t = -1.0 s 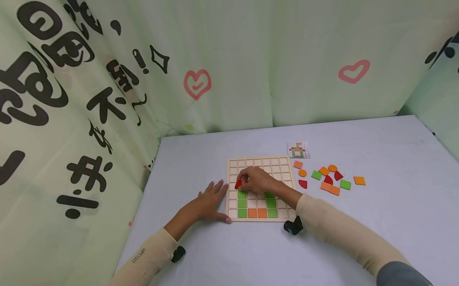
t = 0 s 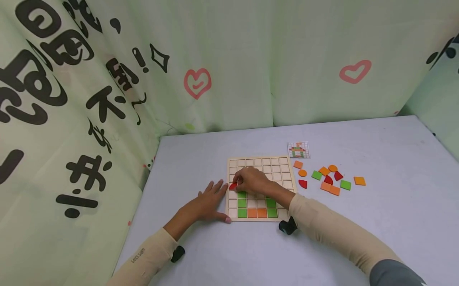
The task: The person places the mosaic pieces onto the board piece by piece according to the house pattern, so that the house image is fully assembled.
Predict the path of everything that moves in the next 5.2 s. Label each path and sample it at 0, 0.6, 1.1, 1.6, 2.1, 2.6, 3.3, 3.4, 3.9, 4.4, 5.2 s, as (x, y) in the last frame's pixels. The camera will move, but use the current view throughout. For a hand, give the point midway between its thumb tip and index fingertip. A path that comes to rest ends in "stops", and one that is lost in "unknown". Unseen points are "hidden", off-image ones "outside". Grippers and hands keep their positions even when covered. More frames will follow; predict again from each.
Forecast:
yellow-orange square tile: (360, 181) (360, 181) (360, 181) (360, 180) (359, 180) (359, 179) (356, 182) (354, 182) (345, 179) (345, 181) (322, 179)
right hand: (240, 186) (254, 184) (292, 177) (333, 174) (353, 176) (357, 180) (352, 177) (351, 176) (343, 174) (344, 181) (324, 179)

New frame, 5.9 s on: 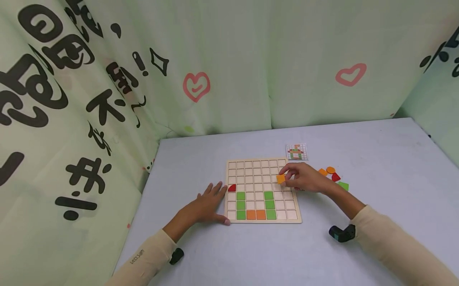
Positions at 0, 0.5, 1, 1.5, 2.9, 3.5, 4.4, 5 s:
yellow-orange square tile: (281, 179) (253, 184) (243, 187) stops
right hand: (286, 179) (260, 183) (250, 186) (247, 187) (289, 179) (321, 183) (325, 186) (325, 187)

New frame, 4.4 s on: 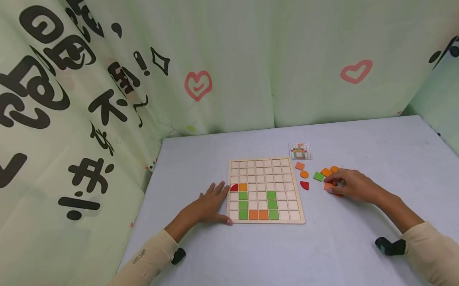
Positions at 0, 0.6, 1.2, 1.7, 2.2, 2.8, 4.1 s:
orange square tile: (328, 186) (329, 186) (327, 186) (319, 185) (300, 185) (274, 186) (253, 186)
right hand: (329, 186) (329, 187) (327, 187) (321, 186) (305, 186) (280, 185) (259, 186)

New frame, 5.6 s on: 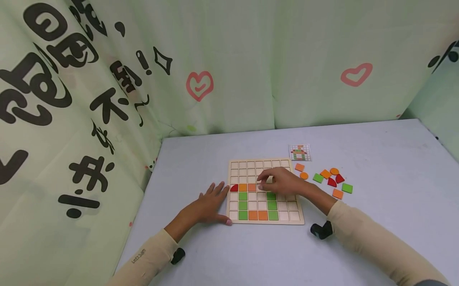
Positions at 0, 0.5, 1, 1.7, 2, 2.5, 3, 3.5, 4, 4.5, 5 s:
orange square tile: (300, 168) (300, 167) (300, 167) (300, 167) (302, 164) (294, 166) (284, 173) (272, 184) (264, 187) stops
right hand: (265, 184) (291, 166) (302, 164) (302, 165) (303, 162) (299, 166) (290, 173) (278, 183) (270, 187) stops

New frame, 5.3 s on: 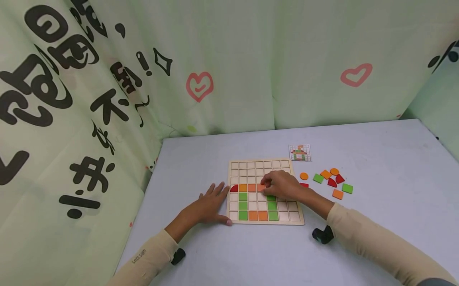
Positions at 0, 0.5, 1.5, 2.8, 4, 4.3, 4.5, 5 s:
orange square tile: (338, 195) (338, 194) (337, 193) (317, 192) (287, 186) (281, 186) (278, 187) (273, 187)
right hand: (268, 187) (284, 188) (339, 192) (319, 192) (292, 186) (287, 185) (283, 186) (278, 187)

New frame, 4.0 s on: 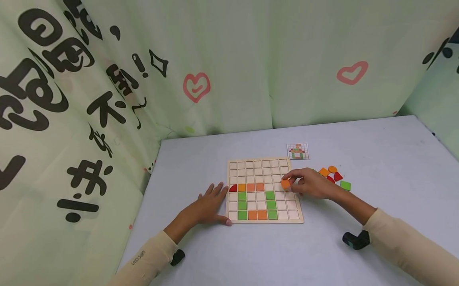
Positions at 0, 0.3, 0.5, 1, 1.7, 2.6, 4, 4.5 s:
orange square tile: (285, 184) (280, 185) (277, 185) (272, 185) stops
right hand: (290, 184) (286, 184) (282, 184) (276, 185) (274, 186) (274, 185) (323, 177) (332, 178)

